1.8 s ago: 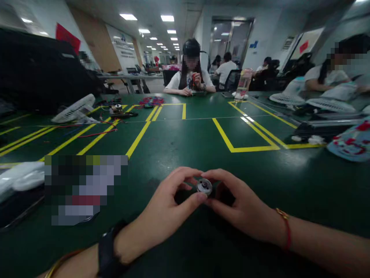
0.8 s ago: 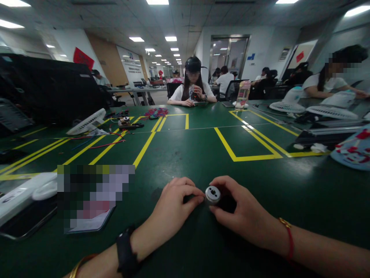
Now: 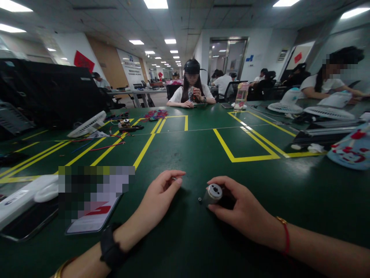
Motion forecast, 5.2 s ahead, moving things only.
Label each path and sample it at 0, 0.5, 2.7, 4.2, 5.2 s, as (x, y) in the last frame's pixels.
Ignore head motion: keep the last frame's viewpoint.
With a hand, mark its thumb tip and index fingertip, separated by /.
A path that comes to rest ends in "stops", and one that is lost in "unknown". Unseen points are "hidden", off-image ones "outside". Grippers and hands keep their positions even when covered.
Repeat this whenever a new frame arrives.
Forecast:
small silver metal cylinder: (213, 195) (300, 168) (309, 167) (212, 194) (307, 167)
left hand: (183, 180)/(188, 175) (175, 176)/(179, 174) (169, 182)/(172, 182) (200, 193)/(203, 194) (167, 175)/(169, 176)
right hand: (214, 208)/(208, 185) (292, 171)/(298, 162) (322, 155)/(322, 157) (213, 207)/(206, 187) (261, 182)/(260, 162)

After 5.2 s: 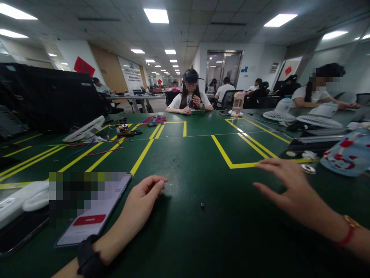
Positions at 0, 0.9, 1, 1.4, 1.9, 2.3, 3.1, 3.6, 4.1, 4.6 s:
small silver metal cylinder: (307, 171) (307, 171) (307, 171) (307, 171) (301, 173) (219, 197) (213, 199) (289, 172) (296, 175) (296, 175)
left hand: (165, 182)/(168, 182) (167, 184)/(169, 185) (167, 185)/(170, 185) (167, 186)/(169, 186) (167, 185)/(169, 186) (167, 185)/(169, 186) (202, 202)/(205, 201) (165, 189)/(167, 184) (166, 192)/(167, 188) (164, 189)/(166, 187)
right hand: (259, 188)/(257, 168) (305, 163)/(308, 165) (308, 164)/(313, 164) (312, 166)/(314, 166) (305, 168)/(309, 165) (222, 203)/(214, 185) (215, 215)/(208, 192) (283, 179)/(286, 164) (222, 213)/(213, 191) (288, 164)/(288, 161)

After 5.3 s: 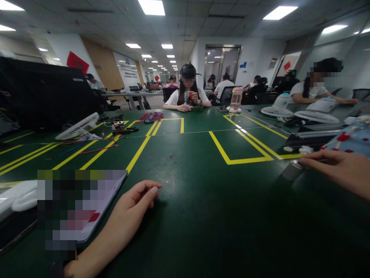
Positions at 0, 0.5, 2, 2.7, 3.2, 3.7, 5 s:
small silver metal cylinder: (293, 170) (293, 170) (211, 196) (297, 170) (297, 170) (297, 170) (287, 167)
left hand: (158, 187)/(161, 186) (158, 187)/(161, 186) (201, 201)/(205, 200) (164, 184)/(166, 184) (166, 187)/(168, 190) stops

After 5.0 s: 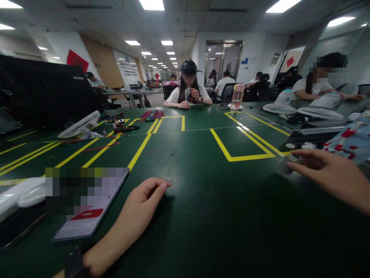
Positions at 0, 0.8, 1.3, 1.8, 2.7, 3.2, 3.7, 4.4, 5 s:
small silver metal cylinder: (290, 164) (208, 194) (225, 187) (301, 170) (301, 170) (301, 170) (295, 168) (206, 191) (215, 192)
left hand: (168, 184)/(170, 188) (206, 184)/(211, 185) (198, 198)/(202, 186) (170, 184)/(172, 185) (168, 184)/(170, 186) (168, 186)/(170, 188) (168, 184)/(170, 188) (196, 190)/(201, 180) (203, 199)/(206, 196)
right hand: (289, 167)/(292, 157) (209, 209)/(205, 187) (228, 197)/(225, 178) (291, 175)/(305, 155) (307, 162)/(308, 163) (312, 165)/(309, 161) (299, 166)/(301, 158) (210, 207)/(206, 178) (217, 201)/(214, 184)

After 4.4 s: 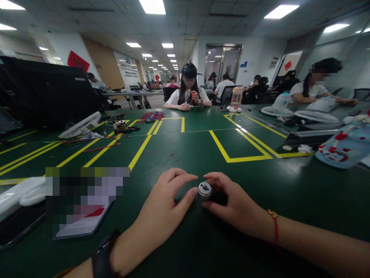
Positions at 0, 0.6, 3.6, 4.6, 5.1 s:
small silver metal cylinder: (205, 192) (213, 192) hidden (205, 195) (224, 184)
left hand: (195, 190)/(200, 181) (202, 199)/(205, 196) (168, 190)/(172, 193) (200, 186)/(205, 188) (191, 195)/(196, 188)
right hand: (208, 207)/(204, 178) (215, 201)/(212, 184) unknown

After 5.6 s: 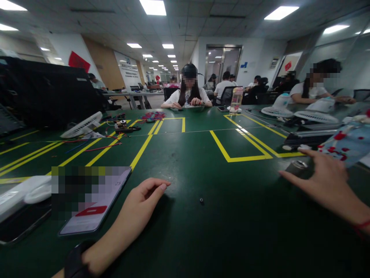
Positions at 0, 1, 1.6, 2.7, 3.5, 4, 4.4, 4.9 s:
small silver metal cylinder: (296, 169) (296, 169) (296, 169) (205, 192) (284, 171) stops
left hand: (167, 184)/(171, 185) (155, 181)/(158, 182) (156, 182)/(159, 183) (203, 183)/(207, 187) (180, 203)/(183, 199) (179, 200)/(185, 201) stops
right hand: (281, 173)/(293, 154) (298, 161)/(300, 161) (302, 162)/(299, 158) (208, 205)/(199, 180) (283, 176)/(283, 160) (205, 203)/(203, 197) (285, 161)/(285, 159) (292, 164)/(290, 162)

